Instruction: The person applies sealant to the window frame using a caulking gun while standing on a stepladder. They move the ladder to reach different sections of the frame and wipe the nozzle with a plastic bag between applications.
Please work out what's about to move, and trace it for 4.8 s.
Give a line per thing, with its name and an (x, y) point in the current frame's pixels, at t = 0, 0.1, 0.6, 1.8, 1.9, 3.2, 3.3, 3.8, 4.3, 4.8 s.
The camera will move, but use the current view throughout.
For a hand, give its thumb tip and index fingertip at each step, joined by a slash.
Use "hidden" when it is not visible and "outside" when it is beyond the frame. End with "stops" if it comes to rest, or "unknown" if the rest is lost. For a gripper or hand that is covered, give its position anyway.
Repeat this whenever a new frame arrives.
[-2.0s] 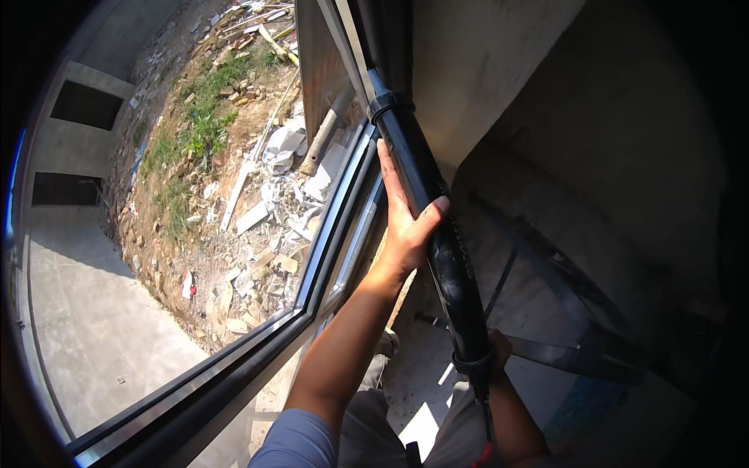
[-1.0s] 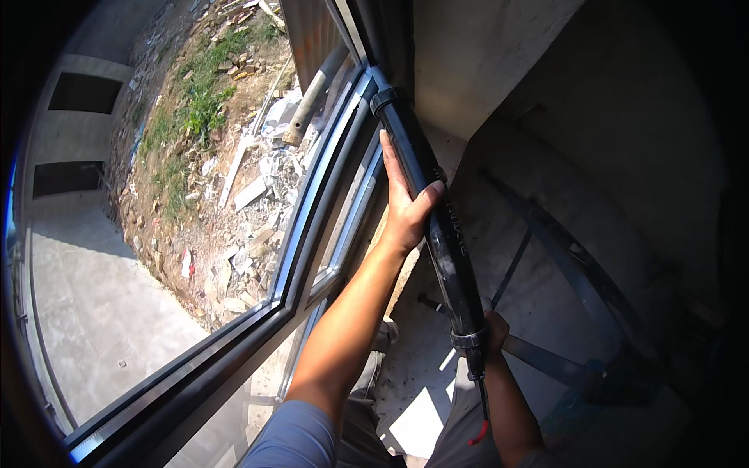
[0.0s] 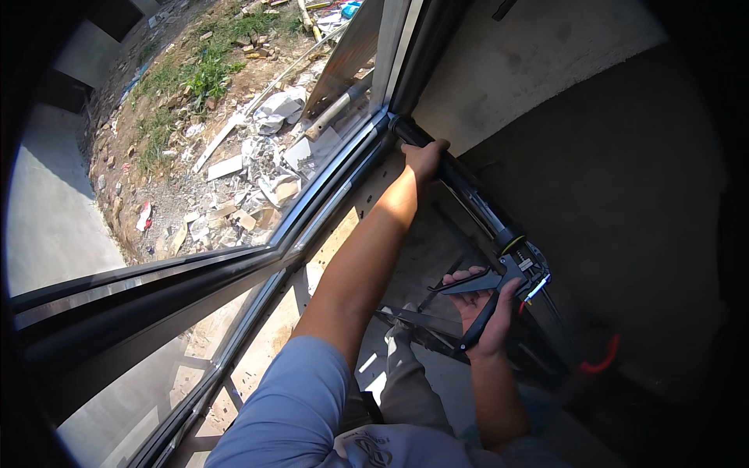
black caulking gun: (474, 201) (477, 199) (483, 196) (475, 201) (474, 200) (452, 210) (438, 224) (467, 312) (373, 348) (343, 350)
left hand: (445, 142)/(422, 147) (445, 139)/(422, 145) (442, 140)/(412, 148) (430, 155)/(400, 165) (430, 155)/(399, 166) (409, 170)/(379, 189) (388, 183)/(367, 201) (431, 272)/(434, 275) (376, 320)/(377, 327) (360, 343)/(347, 319)
right hand: (520, 282)/(472, 271) (526, 277)/(477, 269) (543, 267)/(492, 270) (542, 269)/(493, 281) (542, 269)/(493, 281) (528, 272)/(479, 292) (523, 281)/(473, 300) (557, 361)/(517, 391) (510, 313)/(526, 290) (508, 316)/(515, 304)

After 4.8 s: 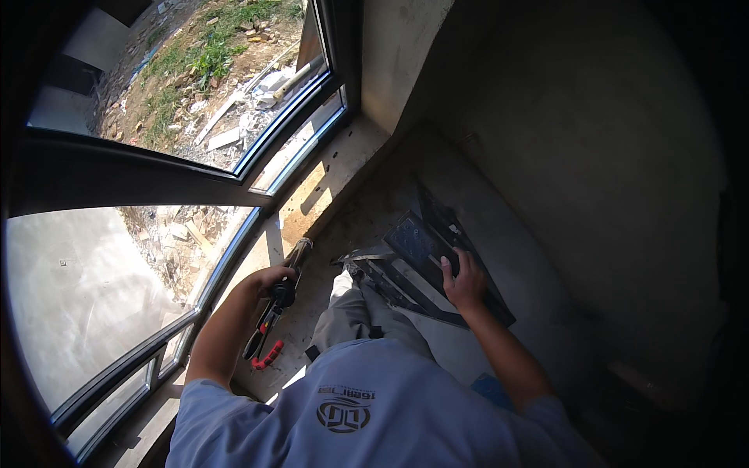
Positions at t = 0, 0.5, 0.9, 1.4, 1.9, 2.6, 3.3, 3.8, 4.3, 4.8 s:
black caulking gun: (284, 287) (278, 308) (272, 296) (276, 301) (279, 321) (325, 353) (325, 382) (332, 385) (329, 387) (307, 380)
dark metal stepladder: (421, 269) (421, 269) (421, 269) (421, 269) (421, 269) (421, 269) (421, 269) (421, 269) (421, 269) (401, 266)
left hand: (296, 278)/(294, 260) (290, 297)/(289, 285) (281, 283)/(293, 273) (285, 297)/(287, 281) (287, 315)/(288, 302) (324, 346)/(320, 337) (323, 374)/(324, 375) (330, 380)/(324, 373) (337, 392)/(328, 386) (319, 384)/(309, 377)
right hand: (445, 260)/(457, 249) (453, 259)/(461, 253) (457, 263)/(464, 257) (459, 269)/(466, 260) (465, 269)/(475, 256) (468, 246)/(474, 238) (500, 205)/(501, 195) (419, 278)/(425, 269) (389, 285)/(400, 267) (390, 265)/(398, 256)

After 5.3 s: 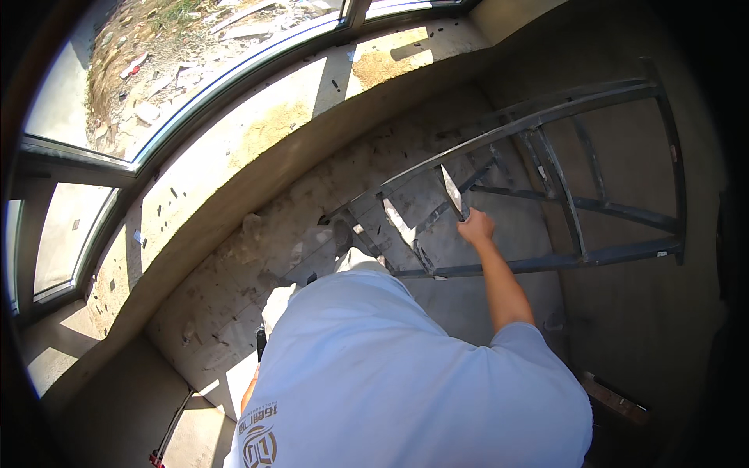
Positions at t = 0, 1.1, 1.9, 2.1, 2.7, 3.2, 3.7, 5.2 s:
black caulking gun: (261, 345) (233, 378) (191, 374) (188, 369) (183, 361) (180, 350) hidden (236, 385)
dark metal stepladder: (515, 193) (364, 263) (255, 439) stops
left hand: (284, 370)/(265, 351) (242, 387)/(229, 375) (203, 394)/(191, 381) (196, 391)/(185, 377) (189, 383)/(178, 368) (185, 360)/(176, 345) (185, 339)/(177, 322) (254, 406)/(243, 405)
right hand: (460, 224)/(469, 217) (328, 281)/(338, 281) (163, 188)/(151, 172) (149, 190)/(146, 171) (132, 196)/(134, 177) (186, 169)/(166, 149) (233, 127)/(218, 107) (275, 252)/(271, 247)

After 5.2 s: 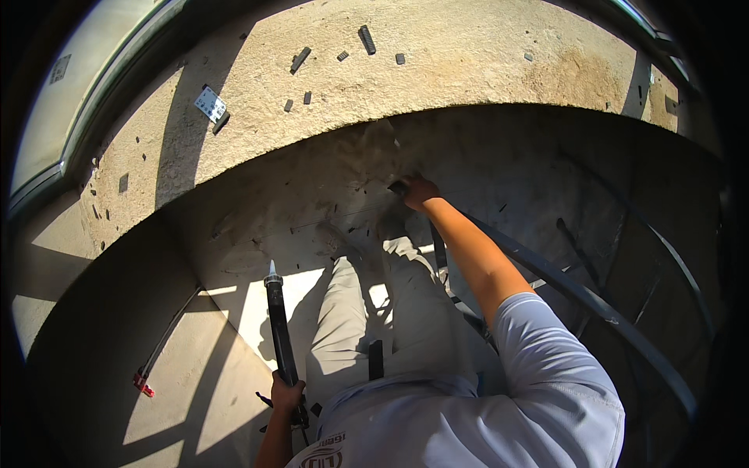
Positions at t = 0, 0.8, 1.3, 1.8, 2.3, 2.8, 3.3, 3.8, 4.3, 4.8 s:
black caulking gun: (282, 345) (287, 337) (272, 336) (220, 344) (208, 368) (219, 396) (230, 405) (231, 430) (244, 425) (241, 416)
white plastic bag: (374, 152) (375, 176) (350, 309) (190, 436) (111, 415) outside outside outside outside outside
left hand: (301, 383)/(284, 373) (297, 371)/(285, 362) (276, 383)/(259, 360) (240, 386)/(212, 365) (234, 402)/(203, 390) (235, 421)/(209, 417) (238, 424)/(215, 415) (251, 437)/(225, 434) (257, 436)/(235, 428) (260, 431)/(235, 420)
right hand: (406, 193)/(400, 181) (387, 198)/(388, 197) (404, 281)/(403, 268) outside outside unknown

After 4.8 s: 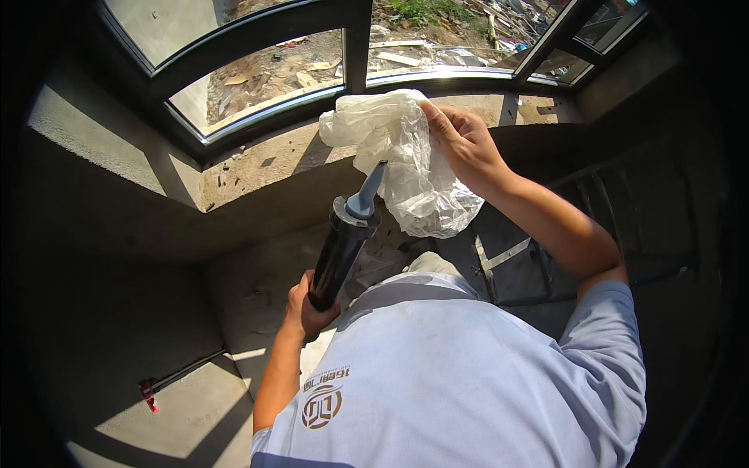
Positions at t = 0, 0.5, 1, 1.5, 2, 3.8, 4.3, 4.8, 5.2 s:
black caulking gun: (335, 263) (345, 257) (342, 257) (340, 249) (345, 242) (337, 261) (330, 282) (321, 331) (319, 350)
white plastic bag: (407, 161) (355, 187) (359, 172) (362, 154) (387, 142) (387, 158) (383, 212) (300, 197) (267, 156)
left hand: (340, 302)/(323, 280) (349, 299)/(335, 270) (348, 296)/(341, 267) (343, 302)/(343, 277) (344, 292)/(335, 263) (337, 309)/(342, 298) (335, 325)/(328, 312) (337, 356)/(329, 348) (344, 370)/(334, 366)
right hand: (429, 111)/(418, 140) (394, 172)/(372, 166) (395, 162)/(380, 155) (392, 139)/(379, 130) (404, 130)/(396, 118) (395, 139)/(387, 131) (376, 187)/(375, 186) (299, 174)/(285, 180) (283, 138)/(282, 138)

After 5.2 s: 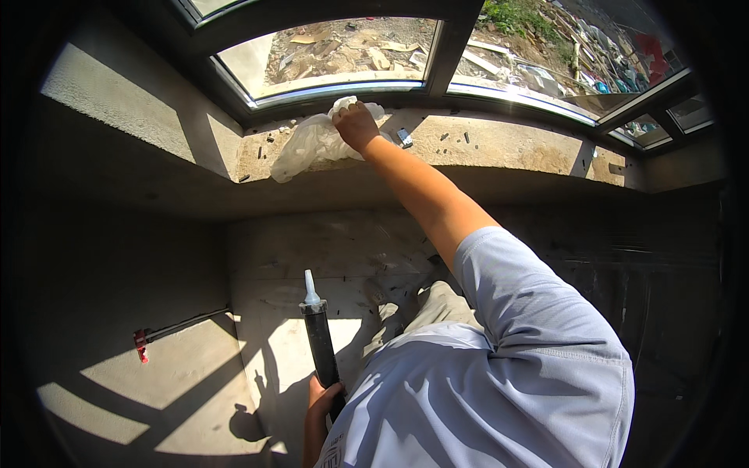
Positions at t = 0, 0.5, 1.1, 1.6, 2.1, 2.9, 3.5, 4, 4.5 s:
black caulking gun: (323, 357) (343, 345) (383, 258) (402, 231) (349, 250) (371, 255) (440, 221) (498, 197) (508, 224)
dark metal stepladder: (591, 287) (591, 287) (591, 287) (591, 287) (572, 328) (575, 315) (624, 309) stops
white plastic bag: (318, 140) (344, 143) stops
left hand: (342, 384)/(334, 377) (364, 371)/(354, 363) (382, 299)/(376, 281) (380, 257)/(384, 241) (329, 283)/(332, 266) (355, 295)/(357, 275) (425, 250)/(426, 234) (490, 230)/(483, 214) (504, 270)/(483, 244)
right hand: (341, 124)/(340, 123) (438, 98)/(401, 108) (524, 231)/(512, 220) (534, 312)/(555, 309) (547, 305)/(556, 305) (507, 291)/(518, 295) unknown

